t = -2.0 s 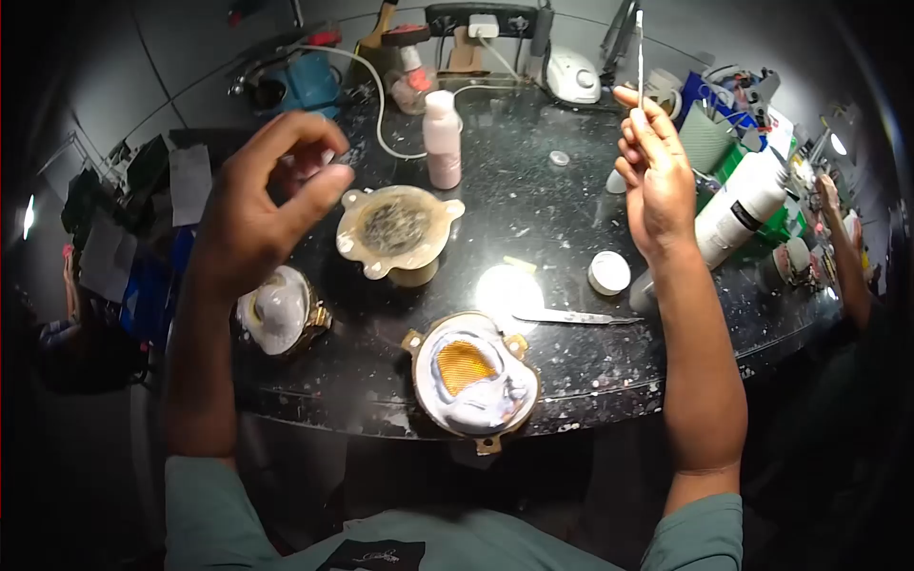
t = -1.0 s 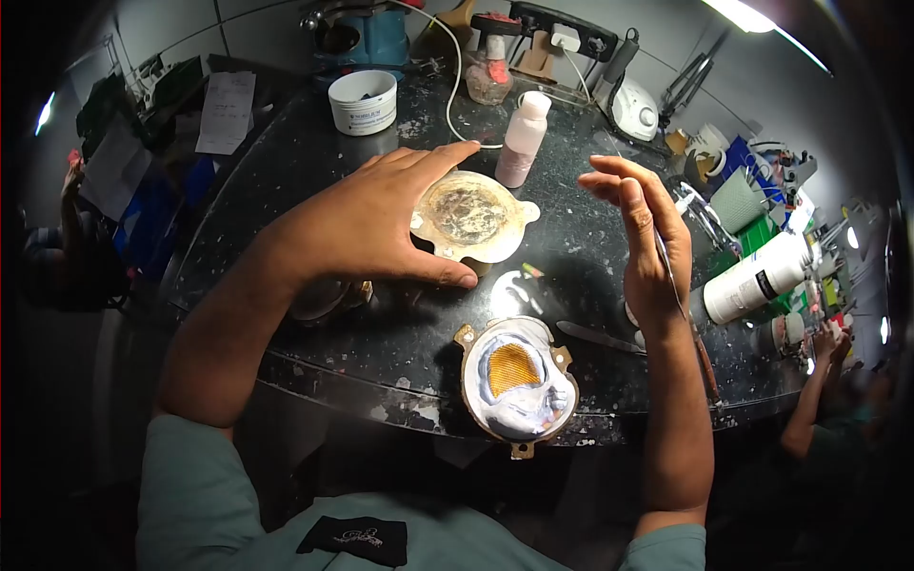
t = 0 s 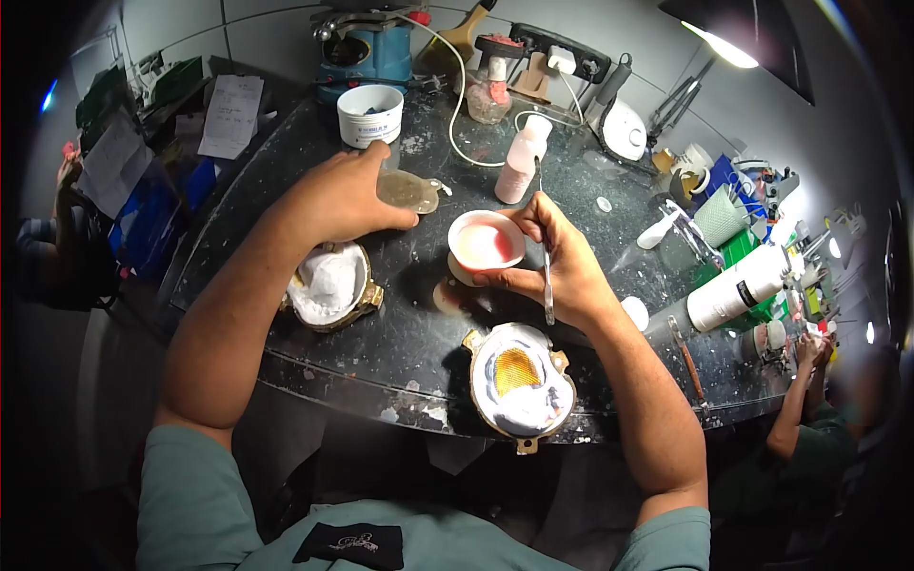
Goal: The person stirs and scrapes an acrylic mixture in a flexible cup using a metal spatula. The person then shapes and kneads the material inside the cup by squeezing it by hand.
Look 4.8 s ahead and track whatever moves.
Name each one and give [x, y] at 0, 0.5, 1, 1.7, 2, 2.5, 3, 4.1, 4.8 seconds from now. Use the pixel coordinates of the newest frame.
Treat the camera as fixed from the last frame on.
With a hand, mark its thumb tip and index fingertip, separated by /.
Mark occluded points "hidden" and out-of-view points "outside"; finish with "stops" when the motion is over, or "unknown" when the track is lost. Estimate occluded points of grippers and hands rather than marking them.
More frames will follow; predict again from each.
metal spatula: [546, 243] [568, 250] [614, 247] [622, 214] [623, 227] [608, 227] [599, 225] [577, 251] [578, 248]
flexible mixing cup of pink acrylic: [484, 247] [506, 248] [519, 227] [496, 234] [488, 225] [490, 233] [505, 210] [491, 231] [489, 230]
left hand: [404, 224]/[379, 152] [412, 236]/[390, 148] [517, 282]/[519, 195] [515, 277]/[523, 188] [520, 277]/[511, 196] [523, 284]/[504, 194] [519, 243]/[507, 183] [518, 296]/[520, 230] [519, 291]/[511, 218]
right hand: [487, 274]/[535, 238] [504, 277]/[555, 244] [552, 235]/[589, 215] [609, 217]/[617, 189] [609, 238]/[612, 202] [587, 237]/[594, 204] [579, 236]/[582, 209] [558, 266]/[559, 239] [556, 258]/[557, 231]

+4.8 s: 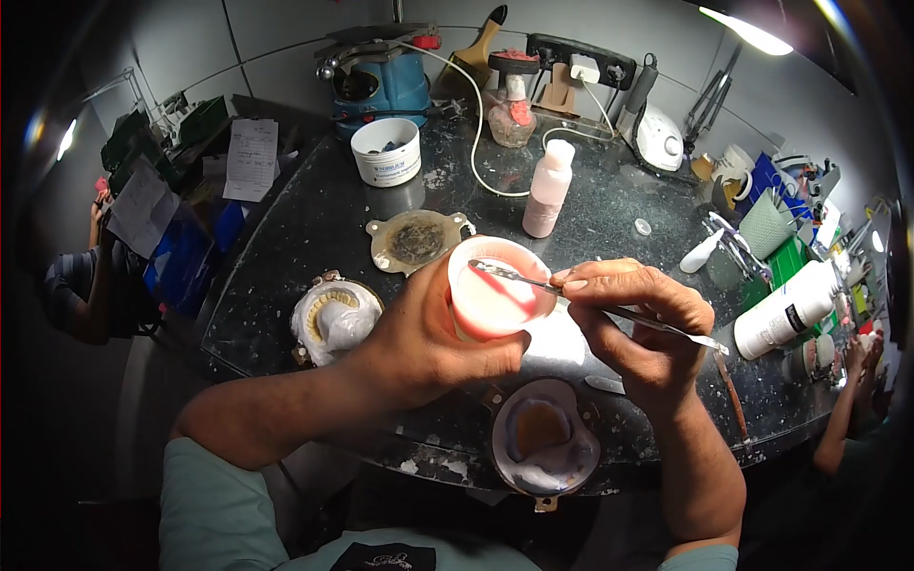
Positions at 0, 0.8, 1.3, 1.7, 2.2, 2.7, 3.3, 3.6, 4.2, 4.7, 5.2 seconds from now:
metal spatula: [600, 305] [603, 303] [607, 295] [607, 302] [605, 309] [632, 270] [655, 263] [655, 262] [627, 296] [629, 310] [623, 310]
flexible mixing cup of pink acrylic: [498, 288] [497, 281] [497, 270] [494, 264] [487, 257] [486, 267] [469, 257] [490, 281] [480, 265] [487, 271] [491, 277]
left hand: [530, 360]/[527, 270] [531, 334]/[521, 261] [527, 319]/[512, 236] [526, 302]/[502, 240] [518, 297]/[499, 236] [524, 327]/[502, 247] [503, 319]/[514, 232] [497, 332]/[507, 263] [501, 317]/[494, 232] [512, 333]/[510, 256] [509, 347]/[517, 274]
right hand: [576, 316]/[573, 290] [574, 311]/[575, 283] [579, 300]/[579, 270] [575, 298]/[574, 273] [578, 295]/[576, 280] [604, 264]/[608, 239] [604, 255]/[603, 266] [617, 252]/[615, 253] [610, 301]/[604, 280] [604, 302]/[591, 286] [585, 305]/[585, 287]

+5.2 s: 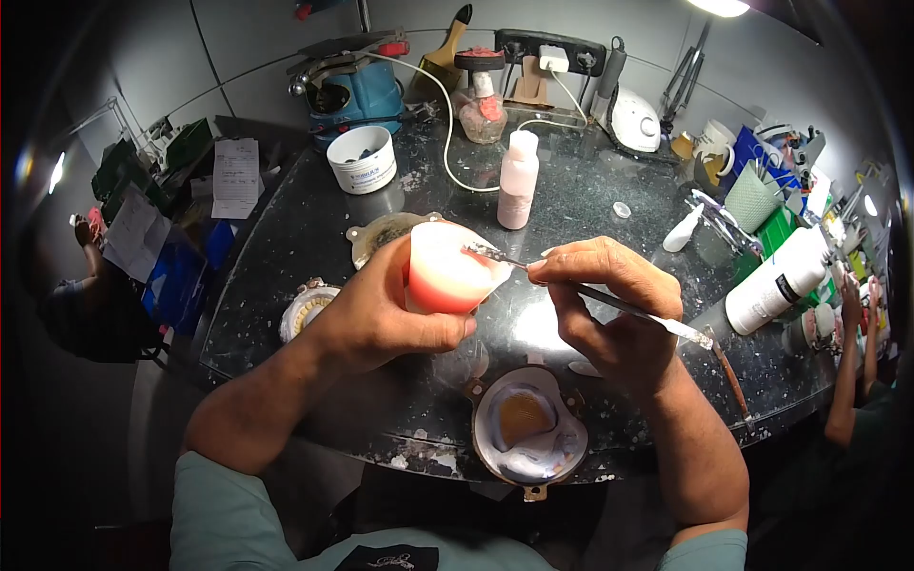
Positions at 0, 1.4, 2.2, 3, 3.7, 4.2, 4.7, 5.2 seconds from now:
metal spatula: [588, 291] [619, 261] [592, 261] [584, 252] [587, 271] [569, 289] [572, 275] [576, 274]
flexible mixing cup of pink acrylic: [454, 270] [391, 227] [455, 277] [446, 264] [461, 289] [465, 297] [460, 289] [463, 274]
left hand: [474, 336]/[482, 265] [407, 246]/[446, 196] [492, 355]/[491, 252] [497, 331]/[483, 233] [496, 358]/[505, 253] [501, 364]/[507, 265] [504, 354]/[504, 274] [496, 332]/[494, 255]
right hand: [551, 290]/[544, 271] [584, 240]/[567, 248] [587, 279]/[592, 242] [598, 268]/[585, 236] [600, 275]/[580, 251] [553, 294]/[537, 279] [553, 283]/[540, 267] [547, 280]/[543, 261]

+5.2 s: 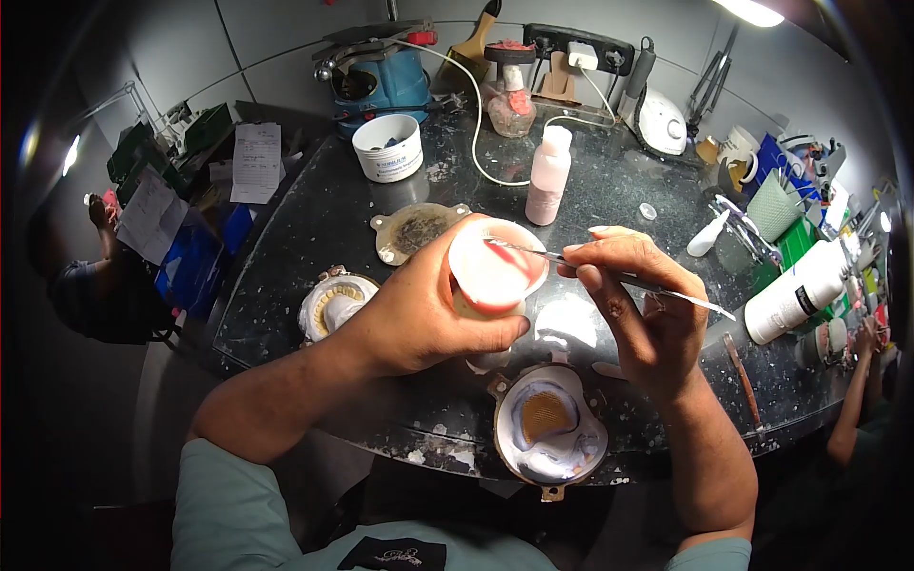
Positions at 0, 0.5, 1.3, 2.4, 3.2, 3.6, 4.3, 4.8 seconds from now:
metal spatula: [611, 274] [618, 273] [603, 289] [604, 297] [618, 247] [662, 265] [611, 288] [611, 282]
flexible mixing cup of pink acrylic: [496, 268] [498, 251] [487, 259] [488, 248] [459, 243] [475, 244] [494, 255] [497, 257]
left hand: [527, 330]/[528, 251] [527, 302]/[523, 228] [524, 305]/[512, 224] [514, 291]/[504, 226] [484, 273]/[505, 197] [517, 293]/[499, 222] [529, 313]/[512, 220] [524, 314]/[521, 230]
right hand: [581, 278]/[580, 259] [586, 271]/[582, 255] [567, 287]/[564, 268] [574, 281]/[571, 269] [603, 241]/[589, 231] [619, 257]/[618, 220] [581, 292]/[576, 267] [582, 288]/[576, 263]

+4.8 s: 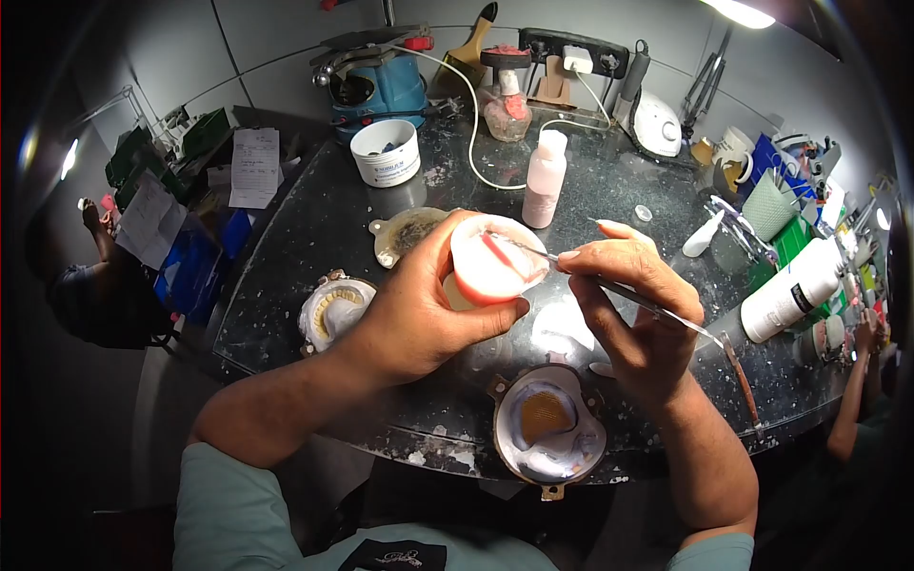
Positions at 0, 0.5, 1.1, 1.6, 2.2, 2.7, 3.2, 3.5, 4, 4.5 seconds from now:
metal spatula: [607, 283] [602, 291] [603, 285] [606, 287] [608, 294] [613, 281] [622, 243] [619, 259] [619, 257] [639, 250]
flexible mixing cup of pink acrylic: [494, 260] [496, 264] [496, 263] [491, 254] [481, 245] [488, 255] [450, 239] [492, 273] [467, 265] [430, 228]
left hand: [522, 315]/[518, 233] [519, 316]/[517, 238] [518, 313]/[516, 233] [519, 301]/[508, 226] [510, 291]/[499, 234] [510, 310]/[512, 244] [484, 262]/[496, 209] [520, 323]/[521, 265] [484, 275]/[518, 231] [453, 219]/[477, 205]
right hand: [578, 288]/[572, 264] [574, 296]/[567, 271] [572, 292]/[564, 269] [578, 284]/[569, 268] [579, 285]/[567, 270] [591, 266]/[581, 248] [598, 243]/[596, 237] [580, 261]/[577, 251] [583, 255]/[582, 233] [600, 241]/[595, 227]

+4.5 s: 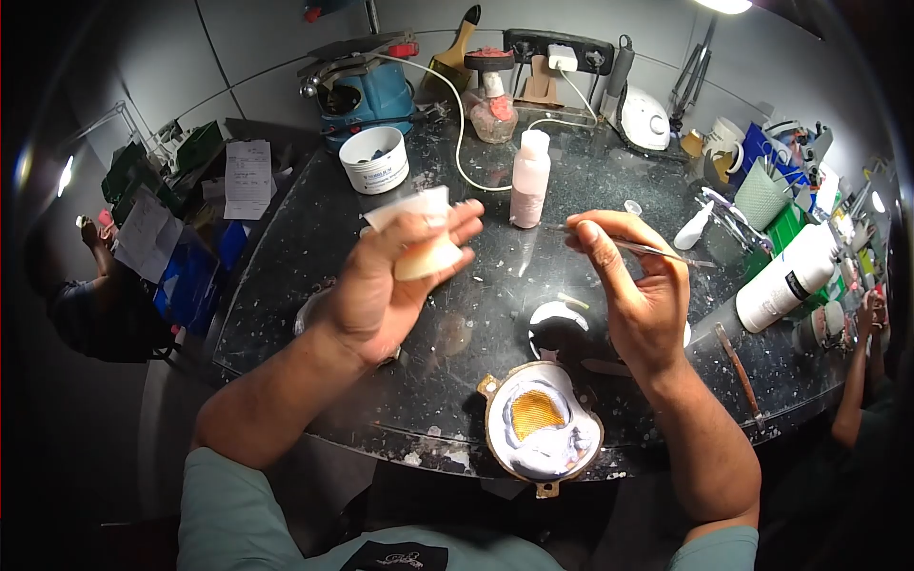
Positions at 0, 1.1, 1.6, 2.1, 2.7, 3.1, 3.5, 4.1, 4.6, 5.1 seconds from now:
metal spatula: [623, 244] [602, 261] [620, 234] [623, 246] [608, 264] [604, 264] [597, 265] [640, 216] [634, 235] [624, 244]
flexible mixing cup of pink acrylic: [414, 233] [466, 264] [461, 258] [463, 260] [475, 265] [469, 274] [467, 280] [476, 284] [464, 274] [474, 281]
left hand: [434, 223]/[460, 208] [487, 320]/[500, 259] [487, 310]/[484, 236] [490, 308]/[487, 227] [499, 320]/[501, 244] [488, 343]/[509, 266] [473, 353]/[515, 279] [483, 353]/[522, 278] [482, 342]/[521, 238] [499, 335]/[499, 256]
right hand: [583, 237]/[577, 223] [576, 268]/[568, 245] [599, 236]/[585, 216] [590, 246]/[585, 228] [588, 268]/[577, 251] [582, 276]/[571, 259] [575, 278]/[563, 263] [634, 203]/[618, 204] [624, 221]/[605, 227] [652, 241]/[622, 223]

